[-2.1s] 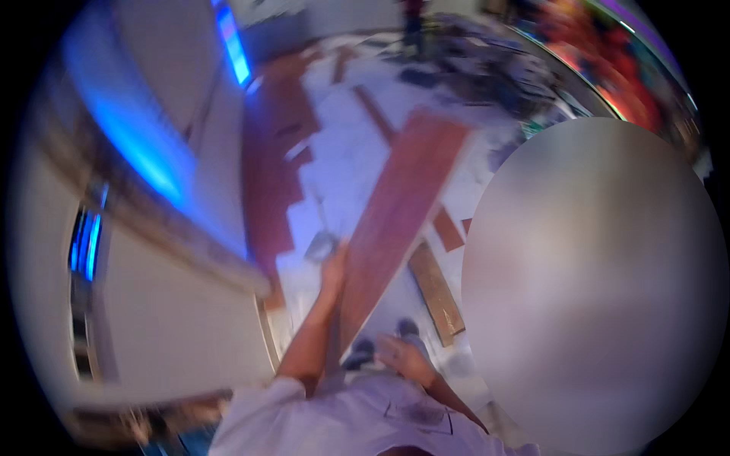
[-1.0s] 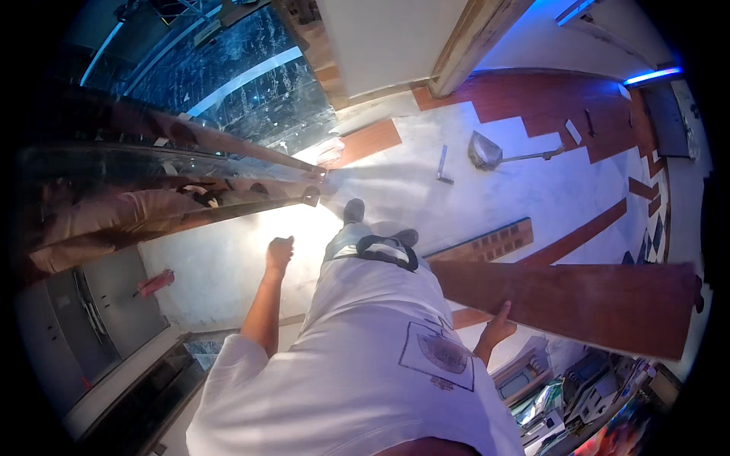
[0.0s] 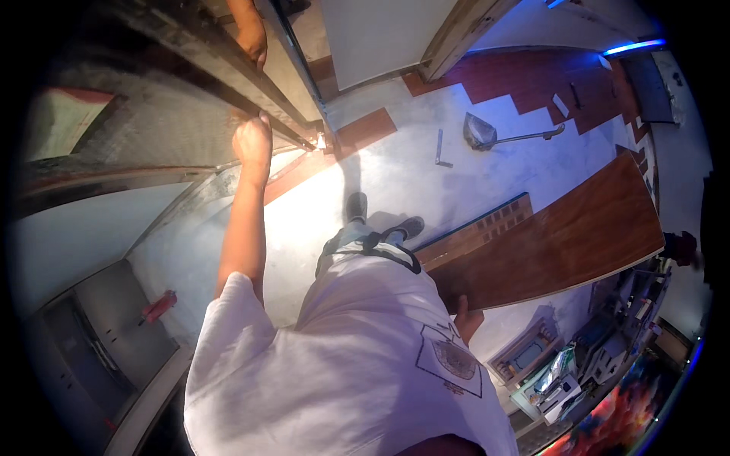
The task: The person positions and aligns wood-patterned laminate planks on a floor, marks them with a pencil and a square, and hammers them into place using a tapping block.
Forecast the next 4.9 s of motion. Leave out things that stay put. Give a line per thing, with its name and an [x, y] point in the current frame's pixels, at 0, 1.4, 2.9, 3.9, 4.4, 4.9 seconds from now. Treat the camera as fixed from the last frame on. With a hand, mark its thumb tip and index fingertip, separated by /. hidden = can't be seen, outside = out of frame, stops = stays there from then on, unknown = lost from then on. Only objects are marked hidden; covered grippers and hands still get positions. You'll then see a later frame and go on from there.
long wood-patterned laminate plank: [553, 247] [548, 152] [494, 161] [385, 146] [346, 166] [342, 142]
patterned glass door with bar handle: [171, 114] [129, 70] hidden [258, 112] stops
right hand: [464, 297]/[466, 297] [478, 227]/[483, 222] [483, 175]/[486, 172] [412, 140]/[412, 143] [407, 152]/[406, 153] [390, 134]/[391, 136]

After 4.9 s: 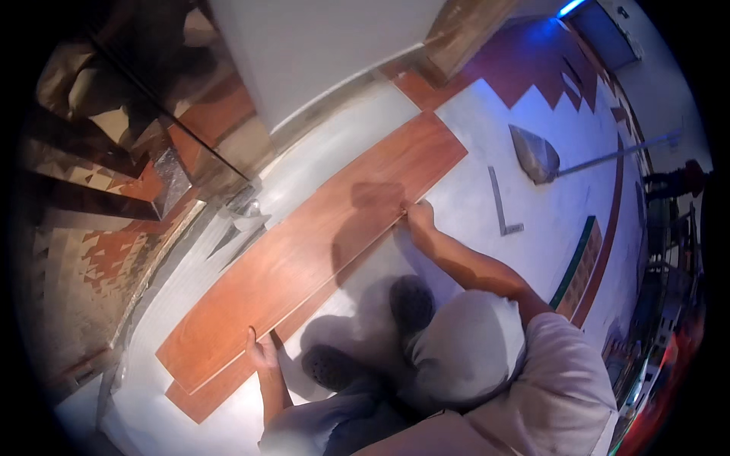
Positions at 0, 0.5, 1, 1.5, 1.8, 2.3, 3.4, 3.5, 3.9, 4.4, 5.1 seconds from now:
long wood-patterned laminate plank: [314, 245] [339, 281] [391, 231] stops
red pencil: hidden hidden [438, 123] [434, 100] [422, 96] [423, 103] [421, 104] [427, 105] stops
left hand: [250, 330]/[251, 319] [268, 365]/[269, 354] [301, 305]/[300, 301] [408, 127]/[407, 112] [395, 127]/[393, 109] [395, 121]/[394, 105] [393, 109]/[395, 95] [392, 112]/[394, 96] [391, 111]/[386, 95] [394, 101]/[386, 87] [390, 97]/[388, 92]
right hand: [405, 203]/[407, 205] [423, 257]/[425, 265] [439, 130]/[438, 130] [417, 111]/[426, 102] [417, 111]/[419, 100] [417, 113]/[419, 106] stops

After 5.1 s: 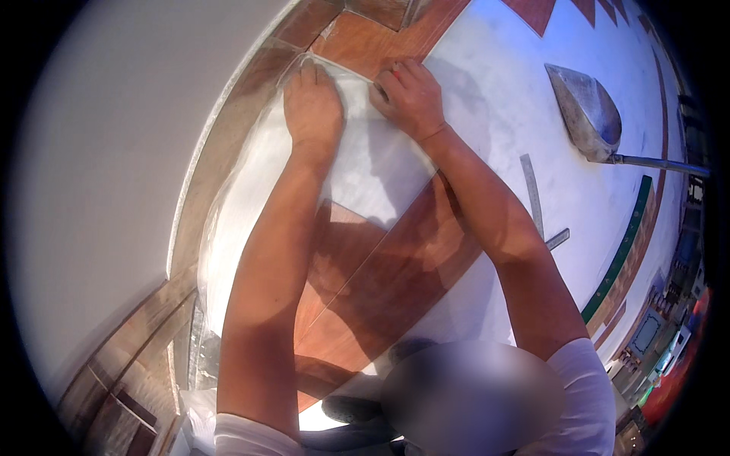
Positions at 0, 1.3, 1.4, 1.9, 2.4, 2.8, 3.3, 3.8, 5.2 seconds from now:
red pencil: [395, 68] [395, 64] [382, 66] [337, 68] [316, 79] [315, 68] [342, 29] [339, 61] hidden
left hand: [327, 79]/[322, 69] [320, 181]/[304, 149] [307, 210]/[288, 181] [253, 230]/[239, 208] [240, 236]/[228, 222] [243, 238]/[231, 223] [243, 239]/[231, 222] [244, 239]/[231, 223] [242, 232]/[236, 224]
right hand: [380, 86]/[385, 82] [380, 86]/[377, 76] [378, 86]/[374, 75] [341, 91]/[323, 74] [314, 100]/[304, 76] [315, 89]/[314, 69] [337, 54]/[337, 36] [344, 74]/[342, 64] [463, 219]/[450, 200]

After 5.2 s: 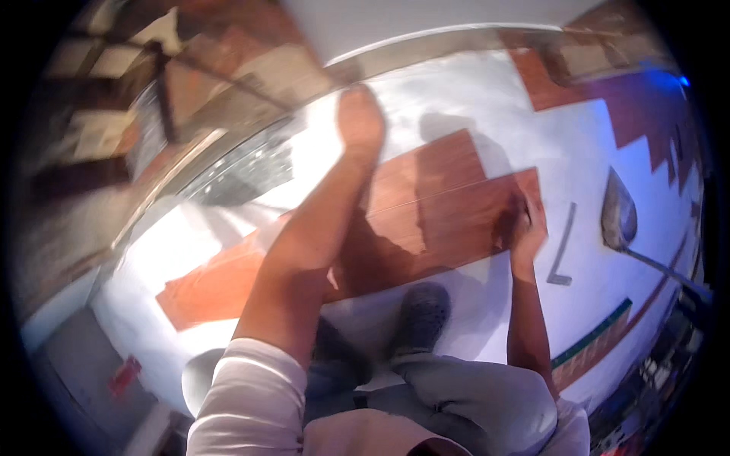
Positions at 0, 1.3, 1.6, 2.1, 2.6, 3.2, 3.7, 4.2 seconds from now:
long wood-patterned laminate plank: [365, 245] [365, 245] [365, 245] [365, 245] [365, 245] [351, 254] [344, 248] [330, 237]
red pencil: hidden [500, 254] [499, 257] [500, 254] [498, 254] [507, 259] [524, 252] hidden
left hand: [374, 102]/[371, 94] [276, 187]/[271, 168] [269, 185]/[252, 162] [271, 179]/[258, 158] [266, 182]/[251, 160] [250, 219]/[245, 199] [241, 318]/[254, 308] [226, 301]/[226, 287]
right hand: [530, 210]/[530, 192] [504, 255]/[502, 247] [504, 259]/[501, 251] [505, 257]/[503, 249] [503, 255]/[501, 248] [515, 241]/[511, 235] [537, 229]/[530, 218] [529, 227]/[525, 217]

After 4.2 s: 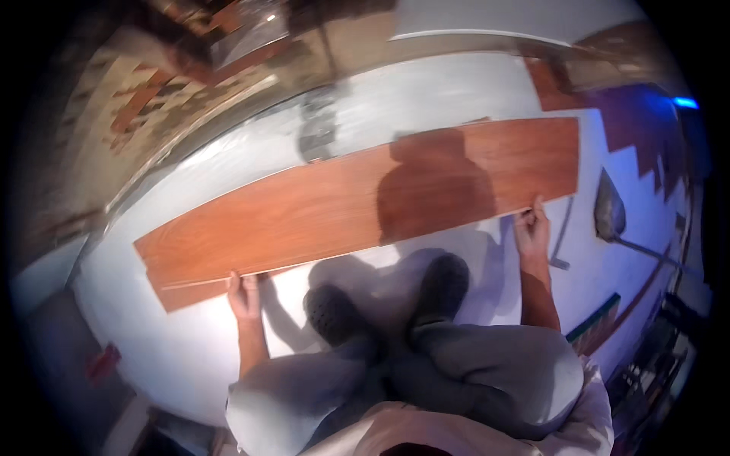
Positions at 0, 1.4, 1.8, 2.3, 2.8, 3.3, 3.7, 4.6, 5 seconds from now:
long wood-patterned laminate plank: [359, 202] [351, 128] [357, 126] [349, 125] [348, 125] [349, 117] [352, 119] [333, 134] [351, 131]
left hand: [233, 276]/[233, 263] [233, 209]/[243, 197] [232, 209]/[242, 196] [225, 207]/[236, 196] [222, 210]/[233, 200] [220, 211]/[231, 200] [221, 208]/[231, 197] [228, 200]/[236, 193] [238, 199]/[243, 195]
right hand: [538, 199]/[534, 191] [493, 124]/[493, 125] [496, 123]/[498, 126] stops

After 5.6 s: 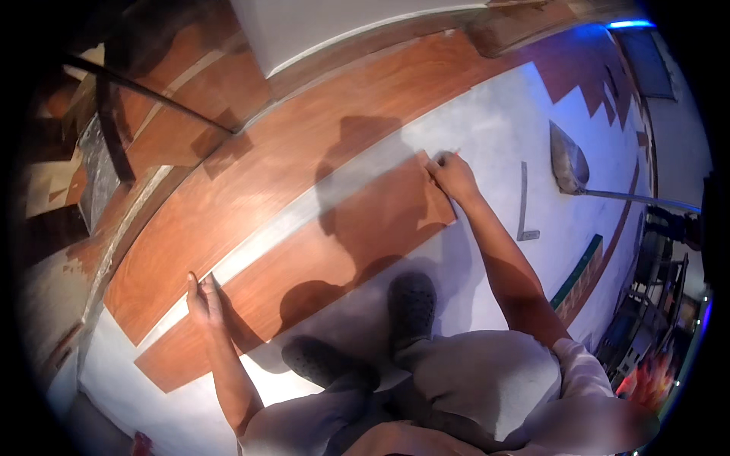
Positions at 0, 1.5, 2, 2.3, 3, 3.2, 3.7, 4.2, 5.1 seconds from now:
long wood-patterned laminate plank: [274, 171] [280, 167] [281, 160] [272, 172] [282, 169] [279, 173] [278, 145] stops
shorter wood-patterned laminate plank: [302, 264] [301, 281] stops
red pencil: [454, 153] [448, 106] [444, 109] [439, 104] [448, 104] [442, 102] [437, 108] [488, 161] hidden
left hand: [190, 276]/[195, 267] [201, 275]/[202, 265] [185, 274]/[190, 263] [186, 280]/[191, 269] [189, 284]/[189, 289] [206, 293]/[183, 302] [205, 280]/[185, 285] [284, 227]/[286, 195] [433, 85]/[441, 69]
right hand: [429, 161]/[437, 169] [431, 117]/[434, 99] [427, 121]/[434, 100] [426, 121]/[431, 98] [434, 117]/[439, 95] [424, 119]/[433, 94] [415, 123]/[429, 99] [477, 169]/[478, 154] [472, 163]/[476, 153]

